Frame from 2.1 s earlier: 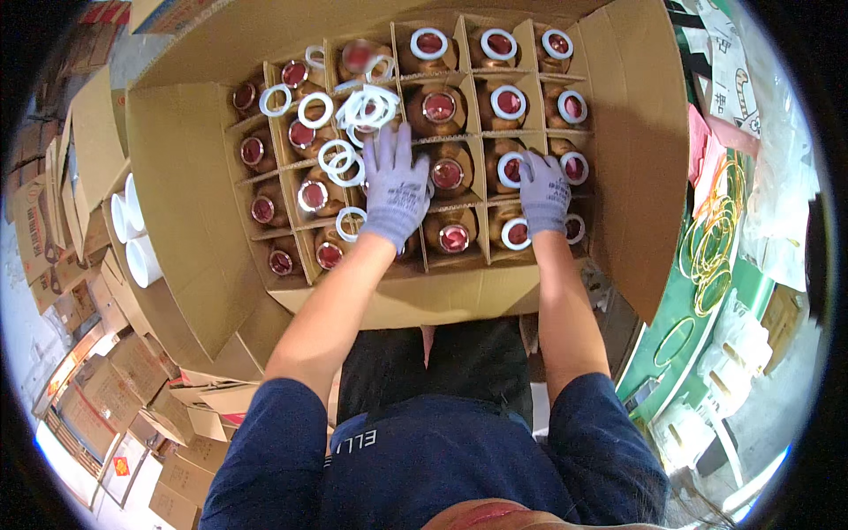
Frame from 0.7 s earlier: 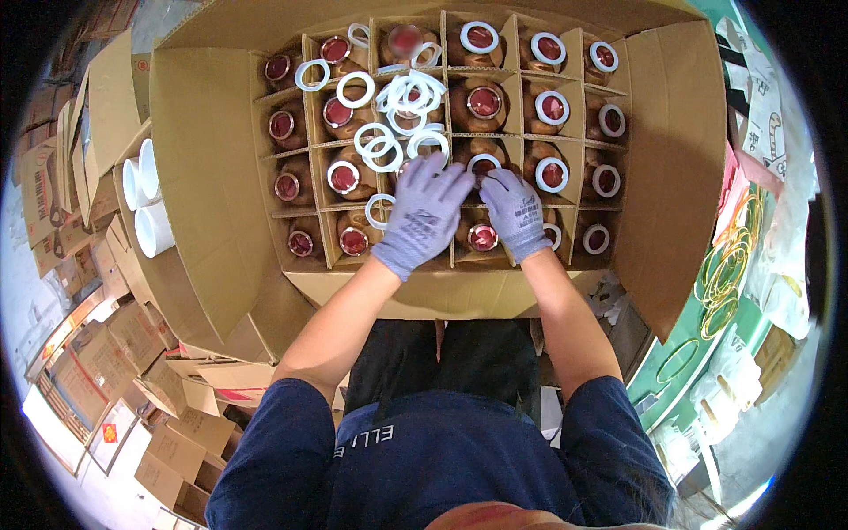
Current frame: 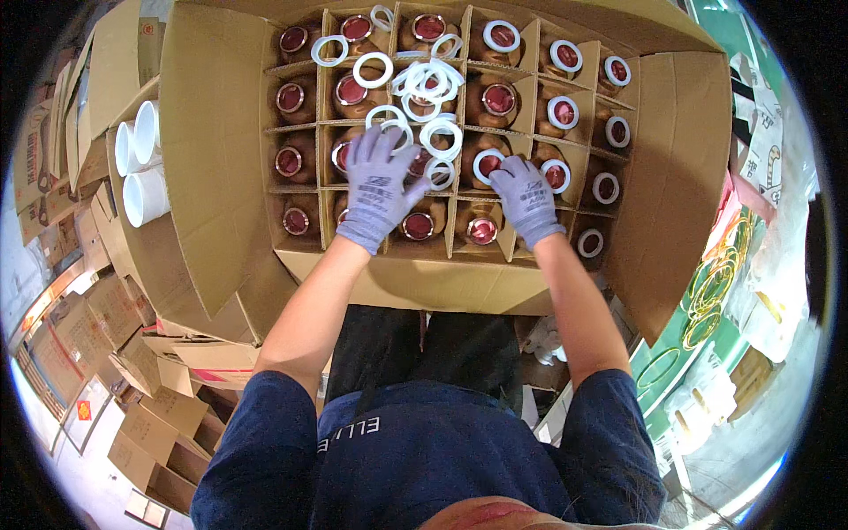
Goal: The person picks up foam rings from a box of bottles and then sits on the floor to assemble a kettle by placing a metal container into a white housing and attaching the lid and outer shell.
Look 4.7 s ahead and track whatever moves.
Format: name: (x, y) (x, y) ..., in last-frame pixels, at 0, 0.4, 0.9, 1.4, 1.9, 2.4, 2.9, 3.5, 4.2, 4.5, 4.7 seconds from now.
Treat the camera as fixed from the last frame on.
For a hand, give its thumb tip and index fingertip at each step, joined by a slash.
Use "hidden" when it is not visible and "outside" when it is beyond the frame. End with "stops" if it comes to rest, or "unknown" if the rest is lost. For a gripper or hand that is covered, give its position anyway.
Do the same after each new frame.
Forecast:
bunch of white foam rings: (388, 126) (390, 122) (381, 156) (422, 202) (416, 202) (403, 207) (384, 228) (382, 214) (370, 238) (370, 239) (371, 246)
white foam ring: hidden hidden (465, 146) (450, 158) (493, 104) (498, 103) (498, 96) stops
left hand: (424, 181)/(415, 148) (432, 171)/(420, 141) (382, 160)/(367, 141) (438, 181)/(434, 161) (415, 189)/(419, 183) (403, 195)/(409, 185) (384, 226)/(392, 217) (377, 211)/(366, 184) (359, 237)/(366, 208) (359, 242)/(365, 210) (368, 233)/(372, 214)
right hand: (502, 187)/(496, 180) (467, 164)/(481, 143) (466, 142)/(467, 123) (468, 153)/(467, 132) (495, 117)/(500, 108) (496, 123)/(502, 111) (494, 103)/(493, 77) (489, 98)/(492, 76) (491, 89)/(498, 89) (493, 92)/(499, 77) (488, 96)/(499, 77)

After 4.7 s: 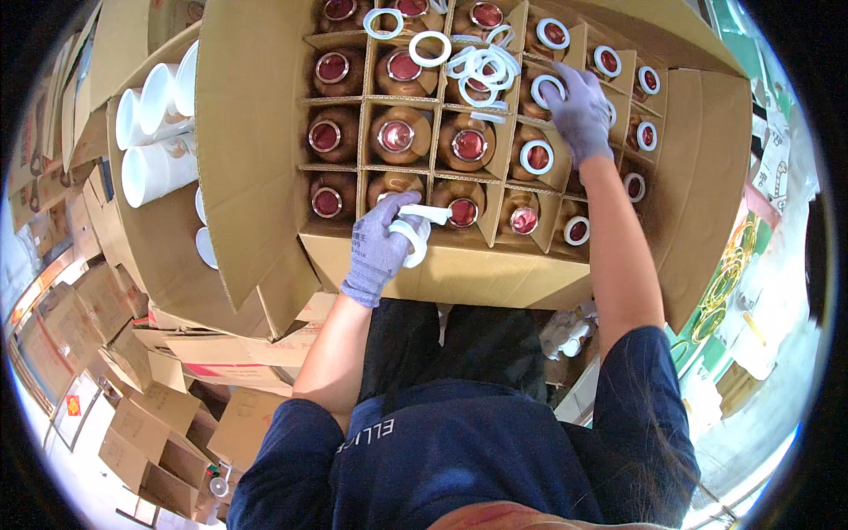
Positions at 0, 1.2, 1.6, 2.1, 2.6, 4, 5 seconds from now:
bunch of white foam rings: (415, 232) (443, 272) (447, 261) (469, 273) (492, 272) hidden (390, 197)
left hand: (412, 218)/(417, 198) (439, 265)/(450, 219) (444, 250)/(450, 217) (481, 257)/(486, 232) (490, 254)/(503, 220) (453, 190)/(460, 159) (383, 194)/(380, 146)
right hand: (540, 91)/(550, 74) (471, 236)/(466, 224) (477, 231)/(481, 207) (525, 241)/(530, 226) (526, 241)/(526, 228) (491, 160)/(485, 144) (416, 152)/(410, 144)

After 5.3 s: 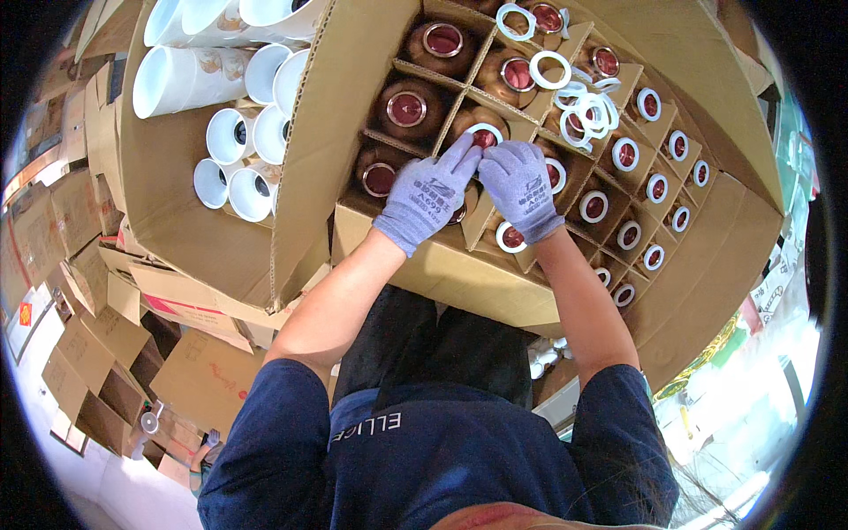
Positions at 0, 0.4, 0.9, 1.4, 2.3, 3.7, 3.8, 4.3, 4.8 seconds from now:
bunch of white foam rings: (458, 197) (463, 194) (428, 192) (407, 221) (388, 246) (396, 263) (411, 275) (441, 271) (387, 256)
white foam ring: (550, 69) (548, 69) (444, 152) (420, 178) (403, 207) (405, 109) stops
white foam ring: hidden hidden hidden hidden hidden (447, 223) (444, 209) stops
left hand: (456, 182)/(474, 146) (452, 179)/(471, 144) (434, 175)/(440, 150) (416, 210)/(418, 194) (401, 220)/(405, 214) (395, 249)/(407, 235) (413, 266)/(416, 240) (430, 258)/(437, 222) (385, 245)/(377, 210)
right hand: (487, 177)/(484, 166) (536, 113)/(543, 92) (460, 171)/(457, 157) (437, 206)/(440, 196) (424, 224)/(424, 215) (456, 218)/(456, 203) (459, 204)/(460, 189) (464, 213)/(469, 186) (406, 246)/(404, 231)

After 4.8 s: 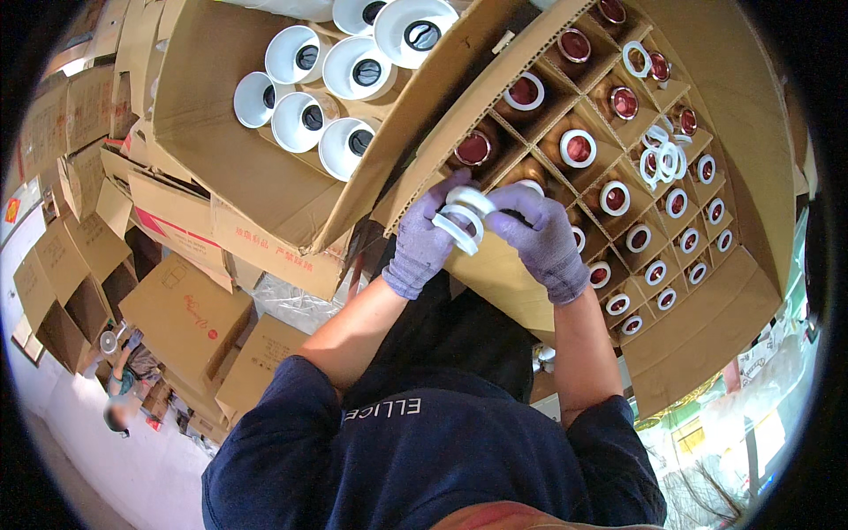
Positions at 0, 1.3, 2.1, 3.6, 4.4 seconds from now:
bunch of white foam rings: (458, 225) (459, 234) (441, 213) hidden (608, 95)
white foam ring: (472, 200) (472, 155) (469, 143) hidden (462, 148)
white foam ring: (636, 58) (636, 58) (636, 58) (605, 11) (618, 11)
white foam ring: (670, 75) (670, 75) (670, 75) hidden (655, 66)
left hand: (461, 214)/(460, 176) (445, 225)/(454, 201) (437, 200)/(455, 171) (592, 36)/(605, 18) (602, 89)/(618, 63)
right hand: (491, 221)/(489, 205) (482, 135)/(481, 125) (478, 173)/(475, 160) (650, 41)/(651, 37) (646, 78)/(652, 70)

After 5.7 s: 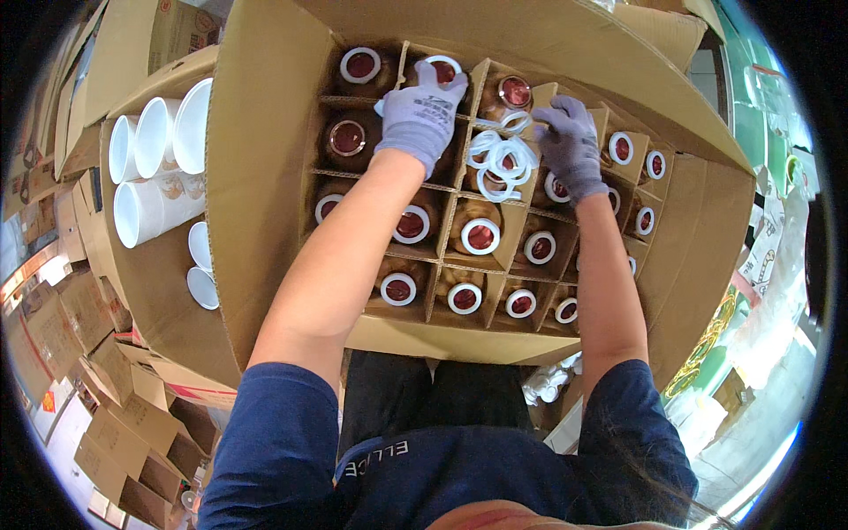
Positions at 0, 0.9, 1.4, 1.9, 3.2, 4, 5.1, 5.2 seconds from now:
tangled pile of white foam rings: (501, 160) (520, 155) (485, 179) (442, 234) (402, 300) (431, 212) (418, 206) (418, 207)
white foam ring: (515, 122) (547, 90) (518, 91) stops
white foam ring: hidden hidden hidden (506, 191) (494, 191) (433, 138) (419, 146) (419, 146)
left hand: (431, 106)/(459, 76) (504, 177)/(493, 120) (479, 175)/(476, 158) (446, 224)/(441, 208) (411, 291)/(406, 275) (422, 199)/(426, 170) (404, 207)/(410, 184) (404, 207)/(410, 184)
right hand: (543, 126)/(539, 112) (546, 99)/(552, 98) (515, 115)/(511, 95) (507, 106)/(509, 95) (500, 167)/(500, 154) (442, 129)/(448, 121) (430, 171)/(421, 159) (428, 172)/(419, 159)

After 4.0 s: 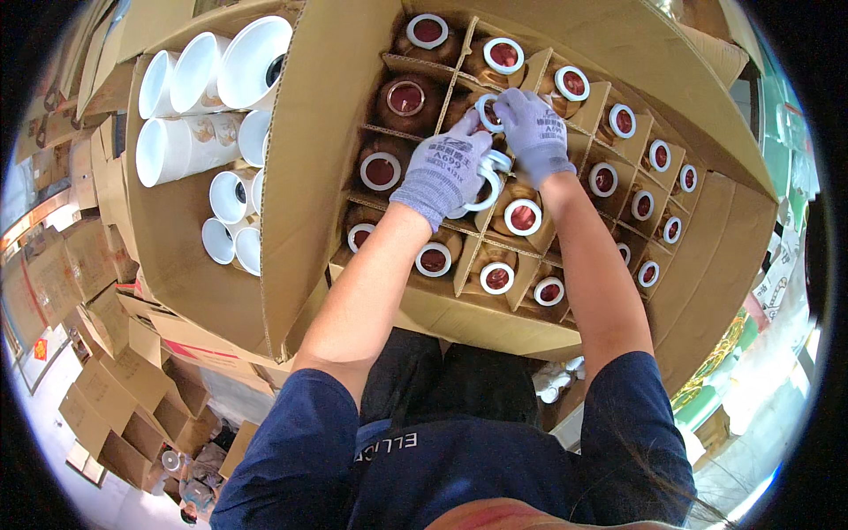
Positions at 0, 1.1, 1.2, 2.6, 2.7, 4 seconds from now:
tangled pile of white foam rings: (482, 183) (468, 176) (468, 177) (556, 230) (552, 221) (480, 259)
white foam ring: (538, 125) (538, 125) (538, 125) (602, 179) (601, 178) (540, 151)
left hand: (471, 171)/(480, 142) (451, 177)/(461, 154) (452, 176)/(461, 154) (549, 214)/(562, 200) (552, 201)/(559, 189) (478, 261)/(478, 241)
right hand: (498, 107)/(504, 101) (482, 146)/(475, 131) (479, 146)/(473, 131) (609, 179)/(612, 166) (608, 183)/(610, 169) (538, 167)/(543, 157)

